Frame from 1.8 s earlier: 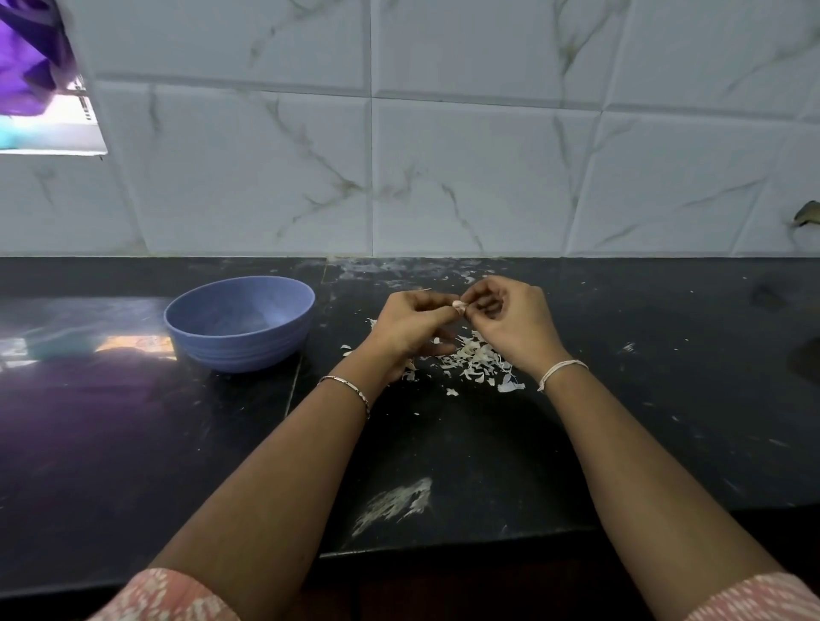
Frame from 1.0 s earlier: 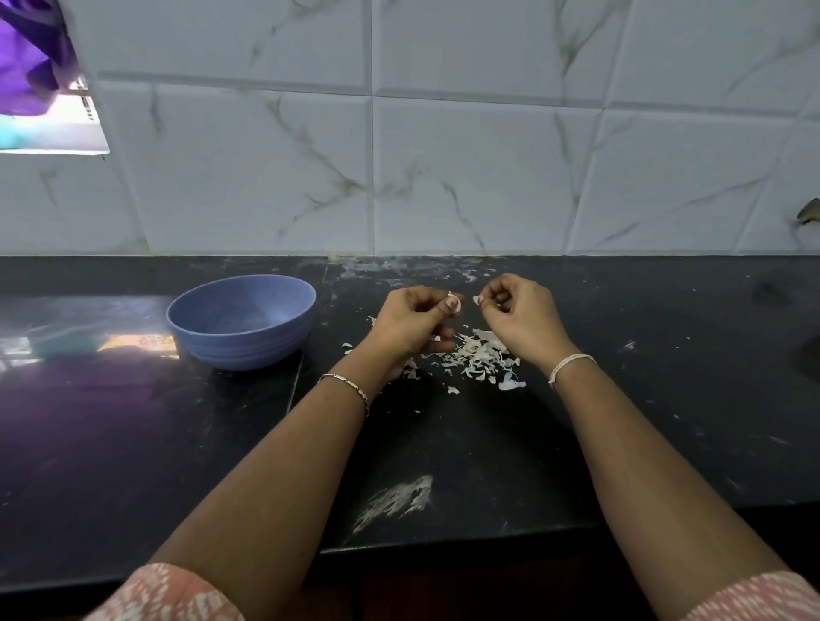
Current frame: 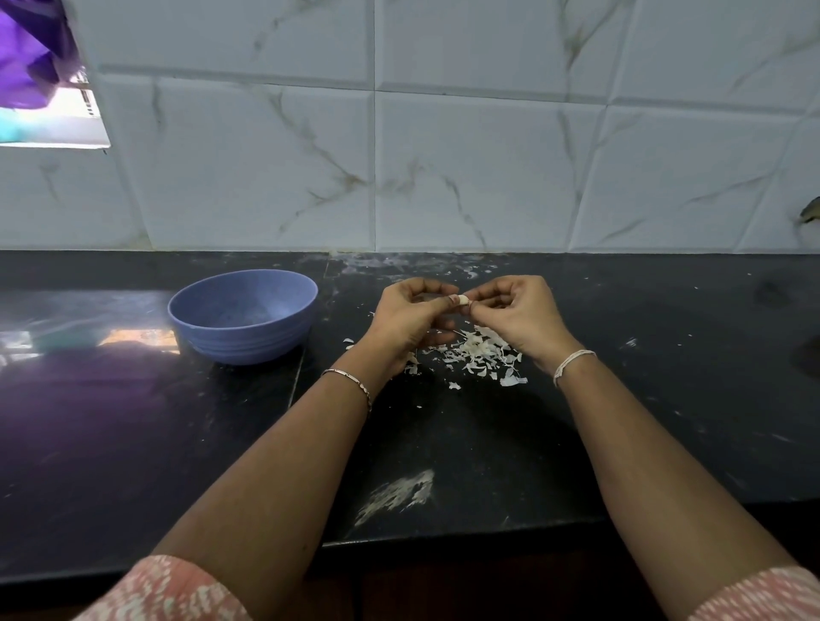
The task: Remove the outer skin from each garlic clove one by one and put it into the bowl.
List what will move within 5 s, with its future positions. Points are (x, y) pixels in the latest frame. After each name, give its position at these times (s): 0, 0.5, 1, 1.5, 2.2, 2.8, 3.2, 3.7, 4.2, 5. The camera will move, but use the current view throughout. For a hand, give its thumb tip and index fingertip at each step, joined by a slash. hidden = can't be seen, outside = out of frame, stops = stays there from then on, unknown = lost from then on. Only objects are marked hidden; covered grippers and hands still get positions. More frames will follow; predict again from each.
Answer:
small garlic clove: (463, 300) (463, 301) (465, 302) (468, 299) (468, 297) (466, 300) (486, 290) (473, 298) (468, 306) (466, 299)
right hand: (466, 307)/(464, 301) (465, 308)/(468, 300) (464, 300)/(468, 301) (477, 300)/(478, 297) (484, 289)/(478, 289) (466, 299)/(467, 298) (482, 286)/(480, 289) (478, 306)/(474, 296) (470, 304)/(471, 298) (466, 297)/(470, 306)

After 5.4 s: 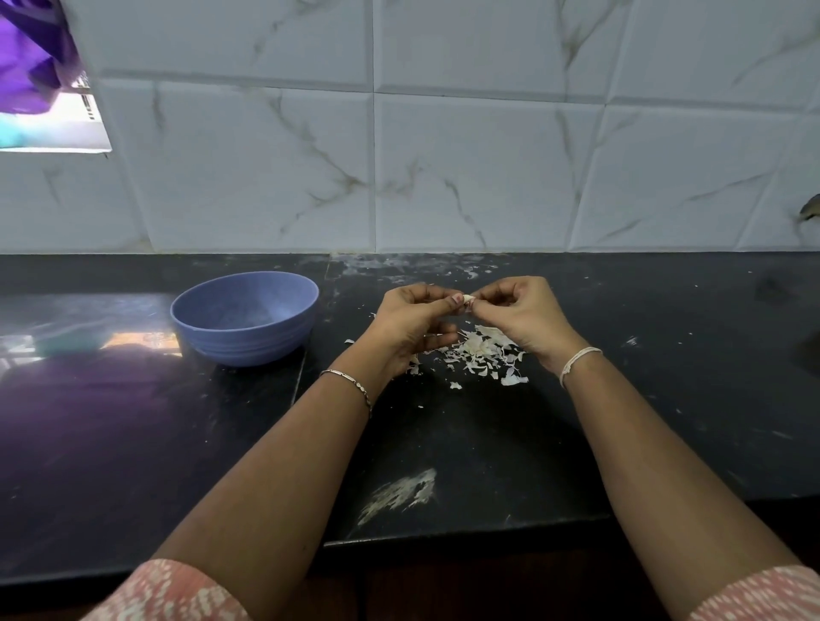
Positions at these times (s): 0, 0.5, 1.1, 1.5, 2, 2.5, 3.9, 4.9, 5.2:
small garlic clove: (466, 300) (456, 301) (361, 258) hidden hidden hidden hidden hidden hidden
small garlic clove: hidden hidden hidden hidden hidden (435, 308) (435, 312) (454, 295) (441, 310)
left hand: (463, 301)/(463, 300) (455, 299)/(458, 293) (355, 246)/(357, 247) (270, 289)/(278, 291) (357, 282)/(366, 275) (437, 318)/(428, 307) (435, 312)/(432, 304) (408, 329)/(419, 327) (437, 300)/(441, 299)
right hand: (466, 303)/(468, 303) (481, 317)/(489, 310) (436, 308)/(436, 305) (398, 329)/(387, 335) (399, 318)/(401, 317) (438, 310)/(433, 306) (434, 316)/(439, 321) (454, 295)/(452, 302) (439, 312)/(444, 321)

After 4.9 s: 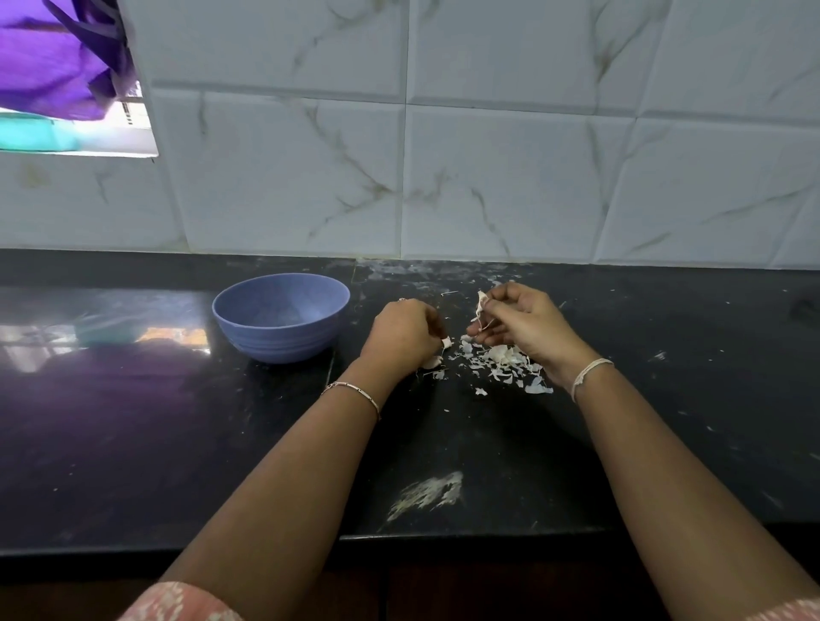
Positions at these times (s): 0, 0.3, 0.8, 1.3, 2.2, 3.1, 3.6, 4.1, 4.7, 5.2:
small garlic clove: (482, 302) (468, 316) (452, 305) (466, 310) (467, 309) (476, 319) (463, 292) (467, 300) (472, 307) (488, 306)
left hand: (434, 335)/(444, 333) (465, 307)/(468, 306) (449, 295)/(450, 304) (464, 313)/(465, 308) (461, 310)/(466, 306) (457, 350)/(443, 310) (428, 297)/(425, 299) (421, 292)/(417, 289) (434, 320)/(448, 330) (481, 303)/(477, 302)
right hand: (481, 303)/(479, 310) (466, 319)/(470, 328) (493, 310)/(498, 319) (476, 318)/(469, 289) (511, 310)/(490, 305) (477, 325)/(478, 322) (473, 293)/(473, 288) (447, 360)/(452, 360) (470, 299)/(469, 315) (489, 296)/(487, 311)

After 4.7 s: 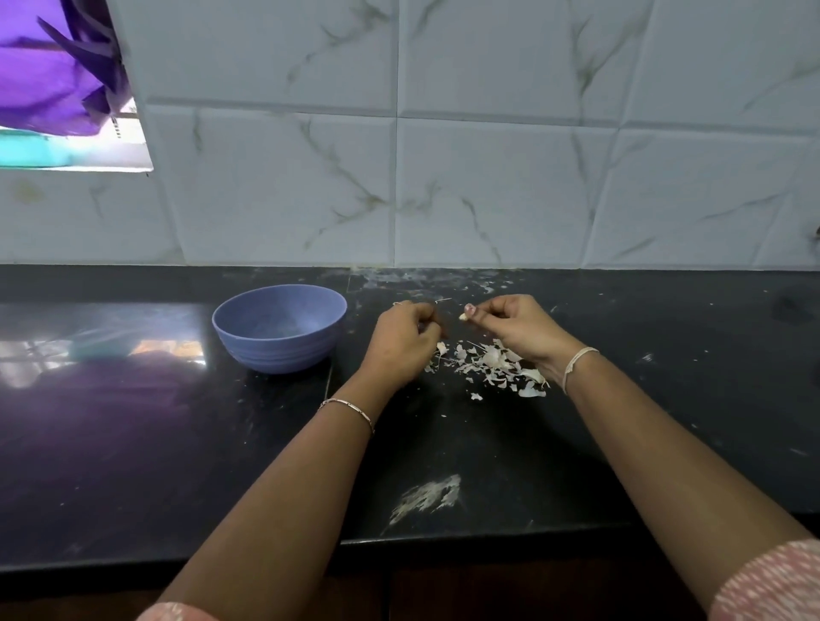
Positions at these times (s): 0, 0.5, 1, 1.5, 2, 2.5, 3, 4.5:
left hand: (429, 328)/(442, 338) (474, 310)/(470, 310) stops
right hand: (464, 307)/(463, 323) (482, 304)/(480, 318) (476, 312)/(478, 316) (478, 313)/(480, 313) (474, 318)/(480, 317) (472, 311)/(477, 313) (472, 315)/(475, 318) (494, 296)/(486, 294)

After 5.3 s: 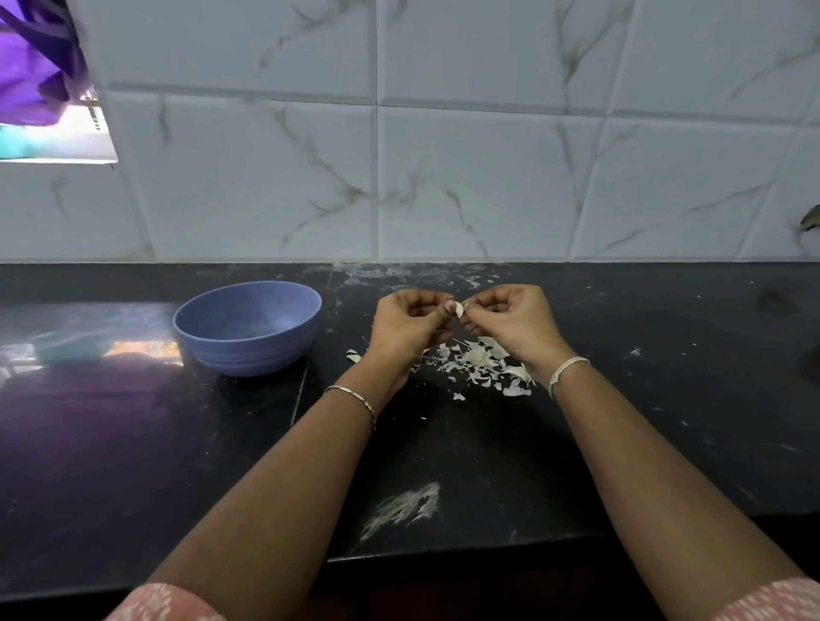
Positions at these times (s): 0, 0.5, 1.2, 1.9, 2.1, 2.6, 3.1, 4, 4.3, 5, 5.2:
left hand: (455, 306)/(453, 304) (454, 307)/(449, 306) (459, 320)/(453, 318) (455, 308)/(451, 305) (456, 312)/(456, 306) (457, 312)/(453, 309) (457, 311)/(456, 308) (456, 313)/(454, 316) (452, 315)/(455, 314) (455, 323)/(458, 317) (448, 323)/(455, 313)
right hand: (458, 309)/(463, 310) (459, 312)/(459, 302) (459, 316)/(463, 311) (456, 310)/(459, 306) (454, 310)/(459, 309) (465, 300)/(457, 306) (470, 305)/(461, 307) (459, 312)/(463, 315) (461, 312)/(463, 318) (475, 299)/(476, 320) (460, 314)/(460, 311)

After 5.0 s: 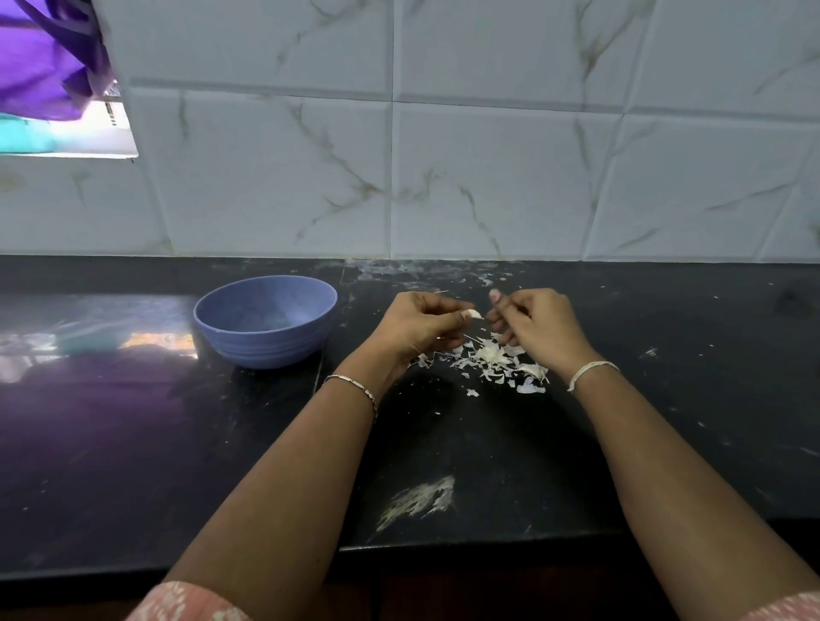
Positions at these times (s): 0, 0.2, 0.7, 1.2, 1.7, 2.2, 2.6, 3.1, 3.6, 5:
small garlic clove: (473, 314) (464, 310) (468, 307) (467, 308) (466, 306) (469, 305) (458, 300) (468, 308) stops
right hand: (489, 296)/(490, 317) (474, 311)/(474, 308) (470, 310)/(475, 310) (466, 310)/(470, 308) (465, 307)/(473, 306) (470, 309)/(473, 308) (473, 292)/(473, 297) (469, 307)/(471, 307) (480, 309)/(482, 313) (476, 300)/(486, 304)

